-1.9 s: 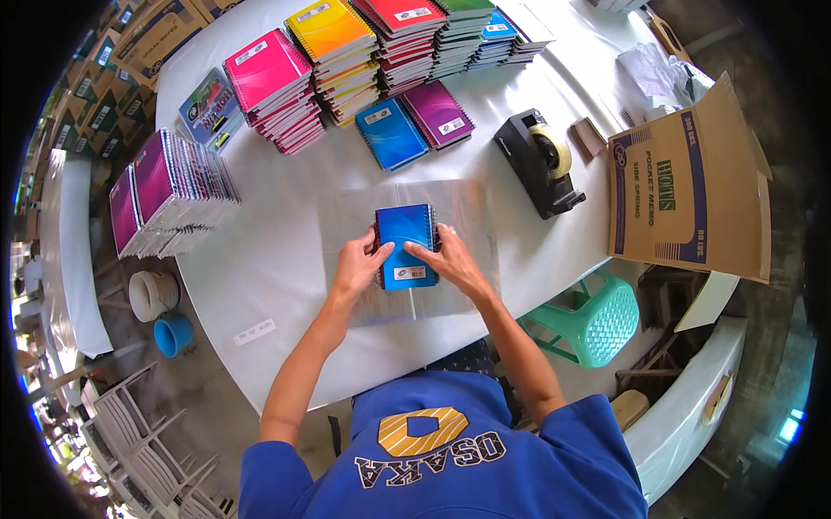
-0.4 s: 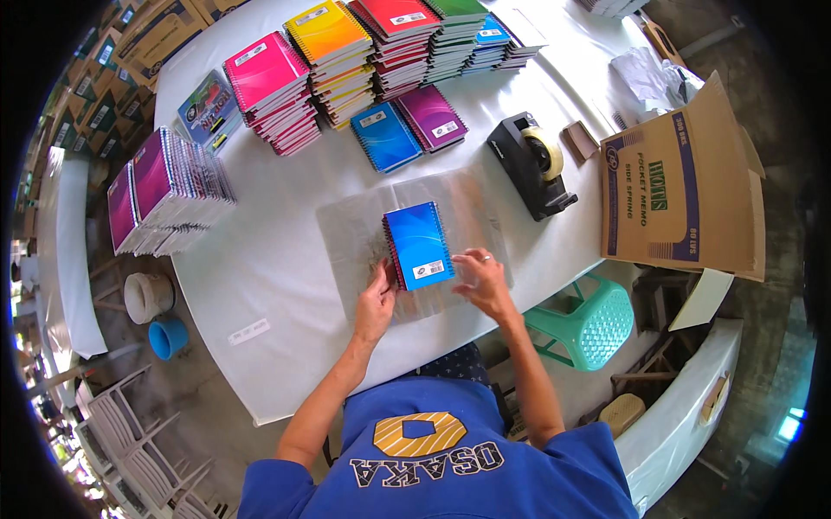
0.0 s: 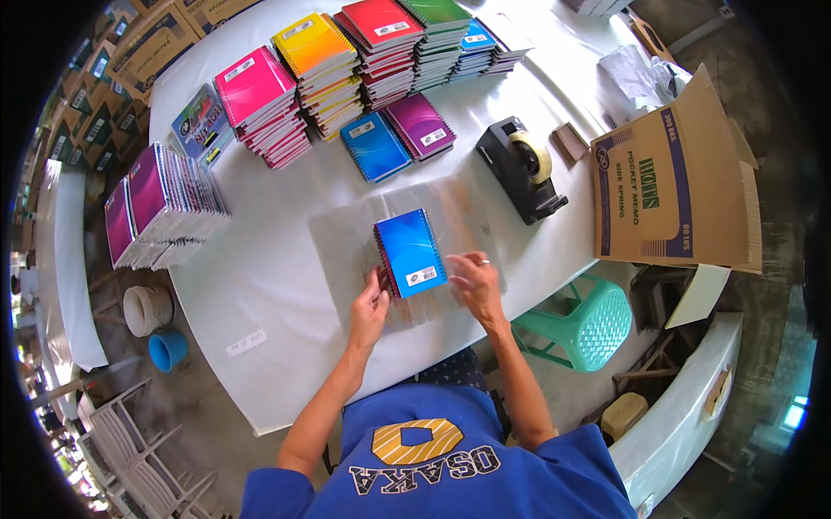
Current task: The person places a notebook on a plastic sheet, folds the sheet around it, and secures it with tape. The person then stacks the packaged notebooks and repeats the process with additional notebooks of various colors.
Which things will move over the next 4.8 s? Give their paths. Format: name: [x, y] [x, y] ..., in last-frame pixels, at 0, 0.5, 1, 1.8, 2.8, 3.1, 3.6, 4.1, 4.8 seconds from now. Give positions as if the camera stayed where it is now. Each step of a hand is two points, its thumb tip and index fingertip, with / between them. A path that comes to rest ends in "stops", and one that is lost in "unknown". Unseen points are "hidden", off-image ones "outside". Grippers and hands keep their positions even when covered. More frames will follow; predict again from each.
clear plastic sheet: [405, 257] [405, 253] [409, 248] [411, 245] [397, 263] [398, 268] [391, 278] [394, 277] [401, 252]
left hand: [387, 290]/[378, 266] [382, 290]/[373, 265] [378, 282]/[361, 256] [414, 263]/[365, 233] [409, 264]/[367, 232] [360, 321]/[329, 303] [356, 321]/[341, 303] [359, 304]/[332, 290] [398, 259]/[431, 239]
right hand: [451, 277]/[454, 256] [492, 265]/[500, 263] [495, 270]/[496, 266] [435, 201]/[412, 182] [434, 280]/[416, 271] [431, 283]/[416, 269] [425, 280]/[415, 270] [415, 278]/[414, 276] [404, 271]/[404, 269]

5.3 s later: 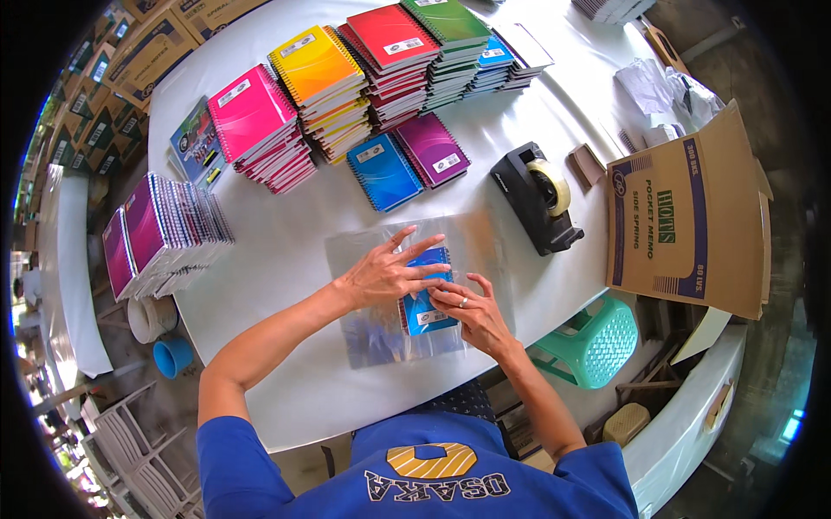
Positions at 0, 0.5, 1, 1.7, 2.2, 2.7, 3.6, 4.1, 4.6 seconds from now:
bundle of spiral notebooks with blue and purple outer covers: [426, 291] [426, 291] [419, 284] [420, 286] [426, 290] [428, 286] [446, 271] stops
clear plastic sheet: [426, 293] [426, 295] [422, 291] [422, 292] [428, 295] [430, 290] [448, 285] [450, 277] [451, 268]
left hand: [416, 286]/[438, 285] [421, 283]/[456, 246] [416, 280]/[457, 211] [412, 287]/[441, 205] [422, 284]/[450, 204] [418, 291]/[388, 264] [426, 303]/[435, 277] [438, 289]/[446, 269] [441, 270]/[447, 250]
right hand: [460, 312]/[434, 301] [462, 313]/[431, 304] [569, 223]/[569, 224] [525, 272]/[536, 263] [427, 290]/[440, 281] [436, 288]/[451, 258] [460, 308]/[463, 279] [465, 282]/[469, 271] [465, 269]/[458, 255]

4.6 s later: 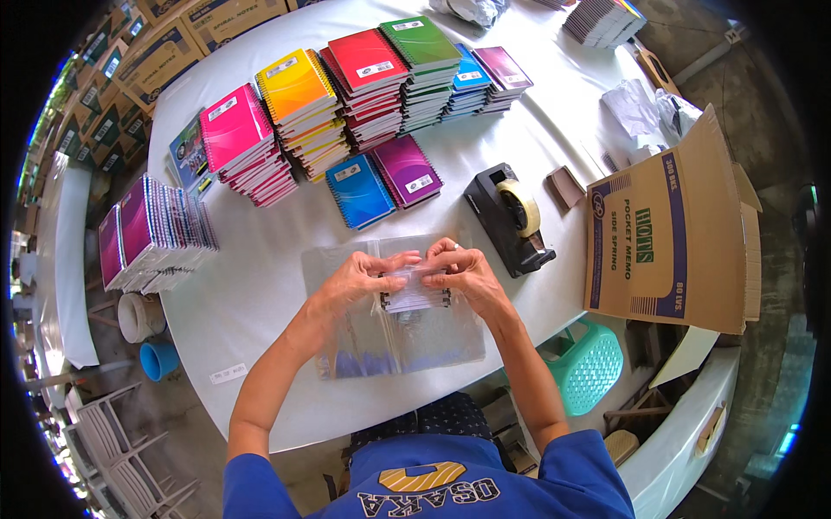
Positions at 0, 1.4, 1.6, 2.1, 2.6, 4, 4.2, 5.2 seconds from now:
bundle of spiral notebooks with blue and purple outer covers: [415, 288] [417, 289] [415, 288] [421, 293] [415, 287] [434, 291] [441, 287] [441, 288]
clear plastic sheet: [415, 285] [417, 289] [415, 288] [421, 293] [415, 287] [434, 291] [441, 287] [446, 291]
left hand: [402, 286]/[412, 267] [386, 316]/[414, 279] [391, 315]/[417, 279] [413, 300]/[430, 255] [344, 253]/[312, 210] [391, 286]/[396, 236] [398, 275]/[404, 229] [408, 324]/[433, 296]
right hand: [427, 286]/[421, 272] [562, 273]/[566, 277] [457, 297]/[455, 304] [422, 311]/[420, 325] [344, 307]/[349, 297] [488, 294]/[471, 305] [494, 297]/[486, 308] [505, 287]/[509, 268]

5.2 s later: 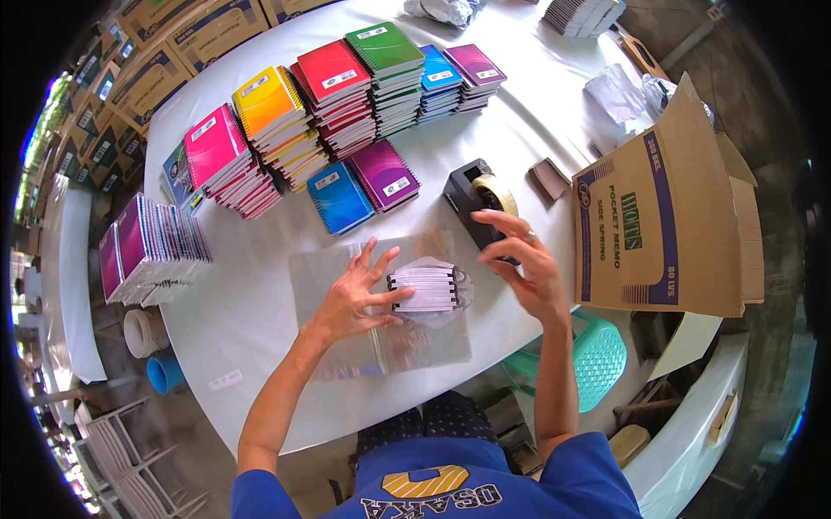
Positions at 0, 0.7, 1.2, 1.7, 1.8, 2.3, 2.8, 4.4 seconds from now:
left hand: [393, 325]/[414, 296] [400, 328]/[407, 292] [402, 312]/[416, 292] [418, 292]/[425, 240] [414, 278]/[415, 219] [411, 296]/[429, 267] [402, 320]/[420, 275] unknown
right hand: [482, 282]/[484, 263] [443, 337]/[439, 293] [435, 320]/[431, 294] [436, 288]/[443, 272] [435, 286]/[439, 267] [436, 288]/[431, 279] [445, 304]/[429, 285] [428, 308]/[424, 320]

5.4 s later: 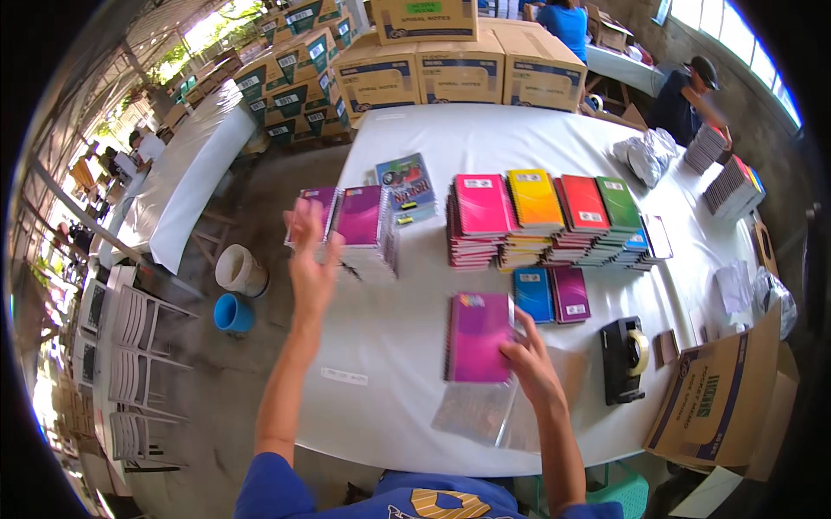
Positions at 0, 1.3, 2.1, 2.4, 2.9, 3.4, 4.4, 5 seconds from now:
bundle of spiral notebooks with blue and purple outer covers: [479, 337] [302, 205] stops
clear plastic sheet: [479, 337] [302, 205] stops
bunch of assorted colored spiral notebooks: hidden hidden [641, 306] [544, 320] [524, 324] [482, 328] [494, 298] [528, 282]
left hand: [338, 238]/[315, 207] [497, 288]/[493, 252] [637, 289]/[644, 288] [548, 319]/[547, 313] [517, 323]/[522, 317] [467, 313]/[479, 318] [487, 289]/[494, 285] [512, 271]/[530, 272]
right hand: [504, 344]/[509, 310] [629, 255]/[625, 241] [643, 292]/[634, 279] [580, 293]/[589, 293] [541, 324]/[543, 322] [540, 323]/[536, 309] [522, 250]/[503, 237] [553, 308]/[546, 297]

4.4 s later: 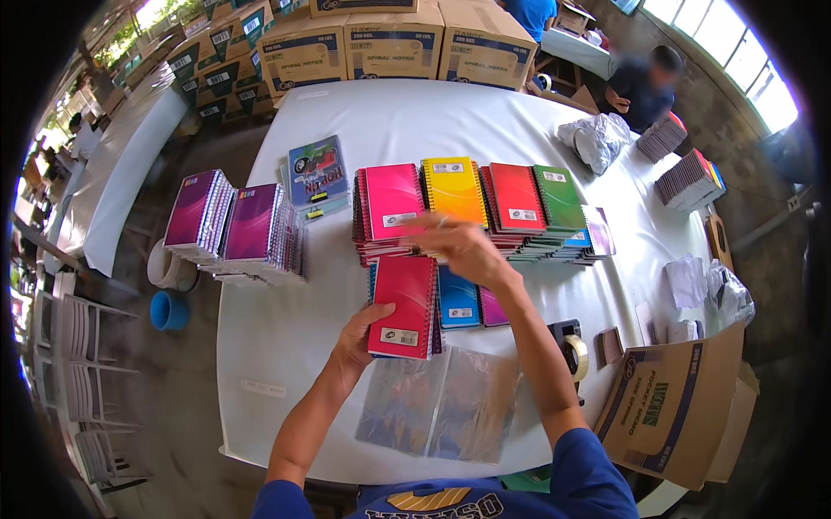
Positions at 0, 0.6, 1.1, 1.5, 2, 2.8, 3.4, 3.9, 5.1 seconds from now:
bunch of assorted colored spiral notebooks: [403, 308] [442, 289] [475, 295] [495, 291] [449, 319] [431, 323] [440, 323] [470, 334] [456, 340]
red spiral notebook: [517, 197] [517, 197] [513, 260] [504, 281] hidden hidden hidden hidden hidden
green spiral notebook: [560, 199] [560, 199] [560, 199] [560, 192] [448, 319] [407, 320] [416, 316] [448, 329] hidden
left hand: [392, 300]/[404, 290] [421, 279]/[446, 275] [461, 285]/[471, 276] [486, 295]/[487, 284] [413, 320]/[435, 314] [397, 330]/[417, 318] [408, 328]/[422, 319] [436, 342]/[453, 328] [449, 347]/[448, 328]
right hand: [432, 255]/[407, 242] [468, 325]/[459, 313] [515, 302]/[505, 292] [567, 200]/[582, 204] [476, 318]/[492, 326] [464, 343]/[460, 334] [536, 307]/[535, 313] [486, 324]/[489, 306] [501, 309]/[520, 300]

